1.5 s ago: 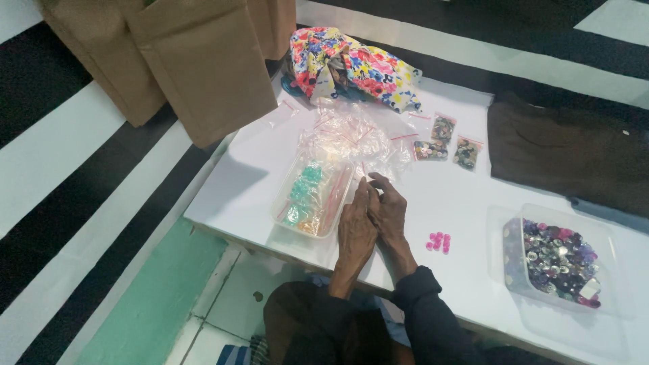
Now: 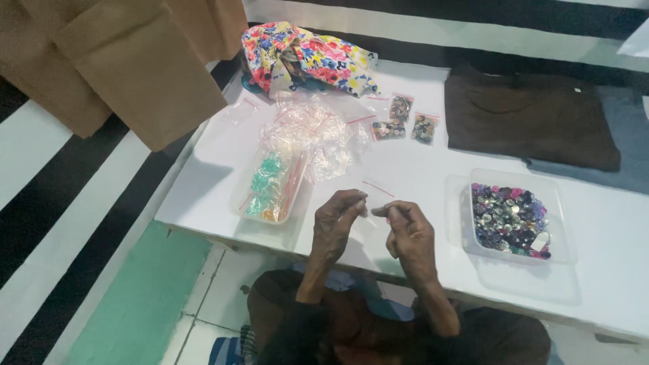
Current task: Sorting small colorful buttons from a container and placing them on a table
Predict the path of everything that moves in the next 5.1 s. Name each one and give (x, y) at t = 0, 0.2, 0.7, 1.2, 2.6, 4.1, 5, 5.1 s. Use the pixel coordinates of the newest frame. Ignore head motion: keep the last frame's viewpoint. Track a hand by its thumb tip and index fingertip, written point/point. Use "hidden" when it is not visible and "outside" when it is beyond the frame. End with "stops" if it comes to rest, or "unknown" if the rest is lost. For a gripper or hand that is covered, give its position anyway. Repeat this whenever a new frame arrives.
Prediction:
small clear zip bag: (373, 201) (391, 212) (403, 221) (410, 218) (412, 215) (382, 212) (387, 206) (386, 205)
left hand: (364, 203)/(366, 196) (381, 218)/(388, 209) (393, 218)/(398, 210) (416, 212)/(413, 212) (403, 222)/(410, 207) (375, 207)/(379, 206) (388, 212)/(391, 208) (387, 211)/(390, 206)
right hand: (393, 210)/(387, 206) (406, 210)/(405, 187) (416, 232)/(412, 227) (411, 219)/(404, 217) (419, 220)/(417, 208) (404, 217)/(405, 207) (398, 201)/(396, 192) (397, 202)/(394, 191)

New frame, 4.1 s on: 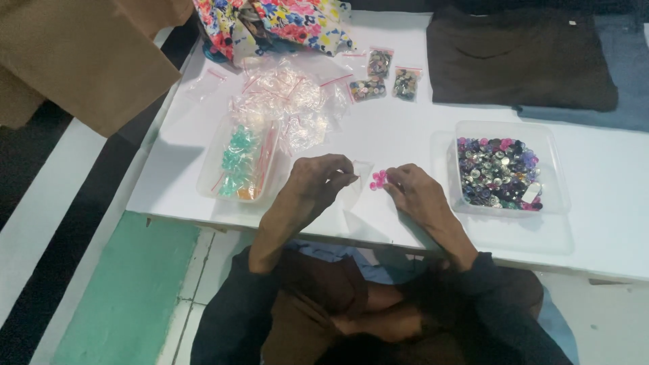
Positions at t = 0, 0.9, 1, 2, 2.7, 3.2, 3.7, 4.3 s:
small clear zip bag: (357, 182) (362, 175) (362, 174) (362, 177) (355, 176) (355, 175) (356, 174) (345, 172)
bunch of pink buttons: (379, 180) (372, 172) (372, 172) (376, 184) (373, 180) (357, 179) (358, 176) (346, 176)
left hand: (349, 177)/(353, 176) (365, 182)/(367, 177) (364, 181)/(366, 175) (356, 178)/(361, 171) (353, 174)/(354, 169) (352, 177)/(355, 171) (356, 174)/(358, 168) (342, 176)/(342, 169)
right hand: (386, 184)/(387, 174) (373, 168)/(369, 159) (373, 169)/(368, 159) (387, 163)/(385, 152) (379, 182)/(380, 175) (394, 176)/(391, 166) (375, 154)/(366, 151) (374, 172)/(371, 163)

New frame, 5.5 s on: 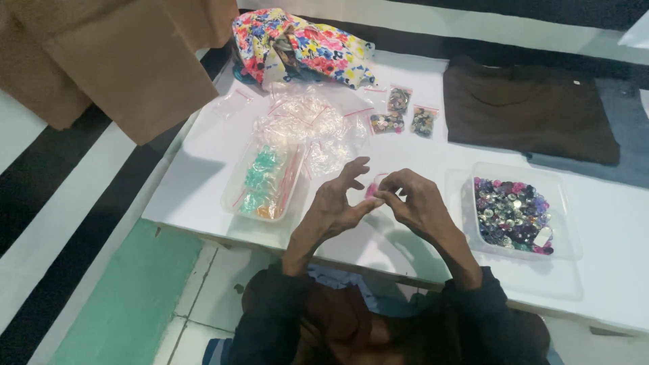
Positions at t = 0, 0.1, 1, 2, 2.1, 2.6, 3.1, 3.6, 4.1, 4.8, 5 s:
small clear zip bag: (375, 189) (371, 196) (378, 212) (367, 218) (364, 218) (361, 219) (306, 204) (267, 204) (268, 213) (277, 209) (281, 211)
bunch of pink buttons: (371, 191) (369, 200) (376, 224) (368, 230) (365, 230) (363, 231) (298, 217) hidden hidden hidden hidden
left hand: (377, 205)/(367, 167) (379, 207)/(371, 168) (385, 196)/(380, 194) (374, 210)/(373, 205) (371, 208)/(370, 202) (368, 211)/(366, 203) (308, 198)/(310, 189) (260, 196)/(268, 190) (246, 192)/(260, 171) (258, 202)/(268, 172) (264, 202)/(273, 173)
right hand: (378, 195)/(383, 189) (382, 193)/(383, 187) (390, 192)/(385, 197) (379, 196)/(376, 199) (374, 197)/(371, 199) (369, 196)/(368, 191) (339, 204)/(341, 191) (277, 237)/(274, 219) (288, 231)/(269, 206) (297, 224)/(285, 200) (305, 225)/(288, 201)

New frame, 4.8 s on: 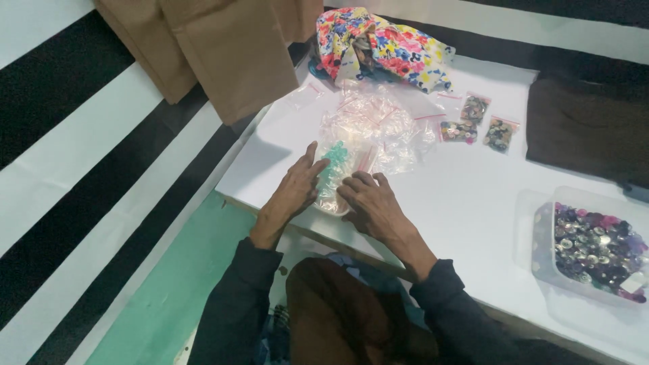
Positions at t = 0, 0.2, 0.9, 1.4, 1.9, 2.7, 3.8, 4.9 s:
left hand: (313, 190)/(327, 163) (318, 191)/(332, 165) (394, 197)/(406, 190) (552, 225)/(567, 215) (554, 231)/(564, 225) (535, 243)/(561, 202) (544, 239)/(565, 215) (541, 242)/(569, 207)
right hand: (348, 217)/(340, 192) (355, 219)/(343, 194) (431, 221)/(435, 207) (557, 220)/(563, 214) (574, 237)/(565, 224) (557, 228)/(554, 216) (559, 223)/(558, 219) (565, 219)/(559, 218)

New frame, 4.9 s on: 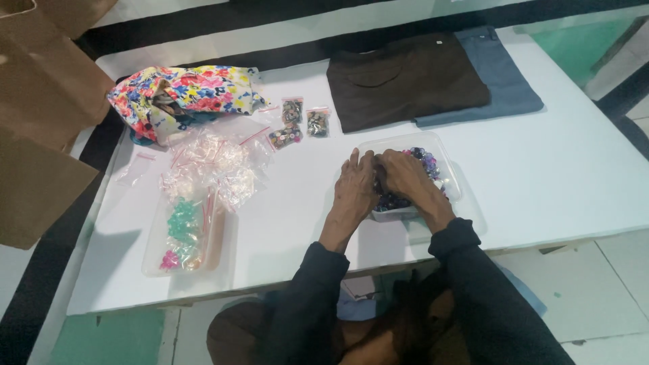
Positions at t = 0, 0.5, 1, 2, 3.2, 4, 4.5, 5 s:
few magenta buttons: hidden hidden (380, 173) (380, 166) hidden hidden (377, 170) (337, 190)
left hand: (370, 194)/(371, 159) (373, 197)/(370, 159) (378, 179)/(382, 162) (374, 175)/(377, 162) (374, 173)/(375, 166) (374, 171)/(378, 165) (380, 176)/(376, 152) (360, 160)/(358, 148)
right hand: (381, 167)/(379, 168) (382, 173)/(378, 167) (386, 164)/(380, 161) (388, 156)/(384, 156) (382, 162)/(381, 159) (382, 166)/(378, 158) (381, 165)/(378, 157) (359, 160)/(355, 151)

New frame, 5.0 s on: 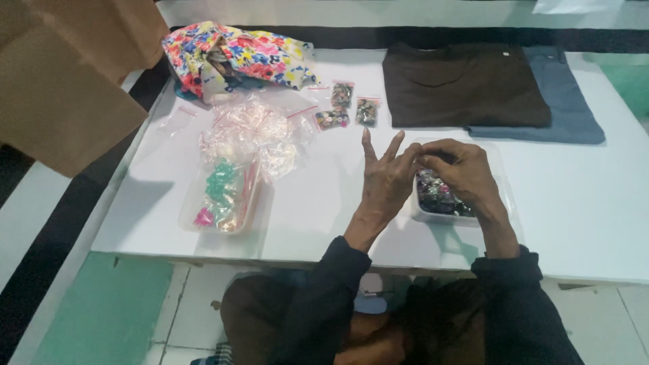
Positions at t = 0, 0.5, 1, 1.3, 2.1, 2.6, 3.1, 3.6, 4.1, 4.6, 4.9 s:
few magenta buttons: (384, 184) (341, 195) (342, 192) (342, 194) (344, 198) (343, 195) (350, 194) (352, 195) stops
left hand: (419, 159)/(422, 147) (342, 200)/(340, 185) (340, 202)/(341, 183) (337, 200)/(339, 184) (336, 202)/(339, 184) (338, 202)/(343, 181) (341, 205)/(344, 183) (345, 205)/(345, 185) (400, 191)/(411, 176) (428, 180)/(441, 171) (426, 171)/(435, 166)
right hand: (420, 158)/(418, 149) (345, 195)/(343, 188) (349, 189)/(341, 184) (346, 197)/(344, 186) (347, 200)/(344, 185) (349, 199)/(347, 180) (350, 198)/(348, 183) (350, 198)/(351, 191) (435, 193)/(427, 190) (458, 173)/(449, 165) (451, 176)/(443, 173)

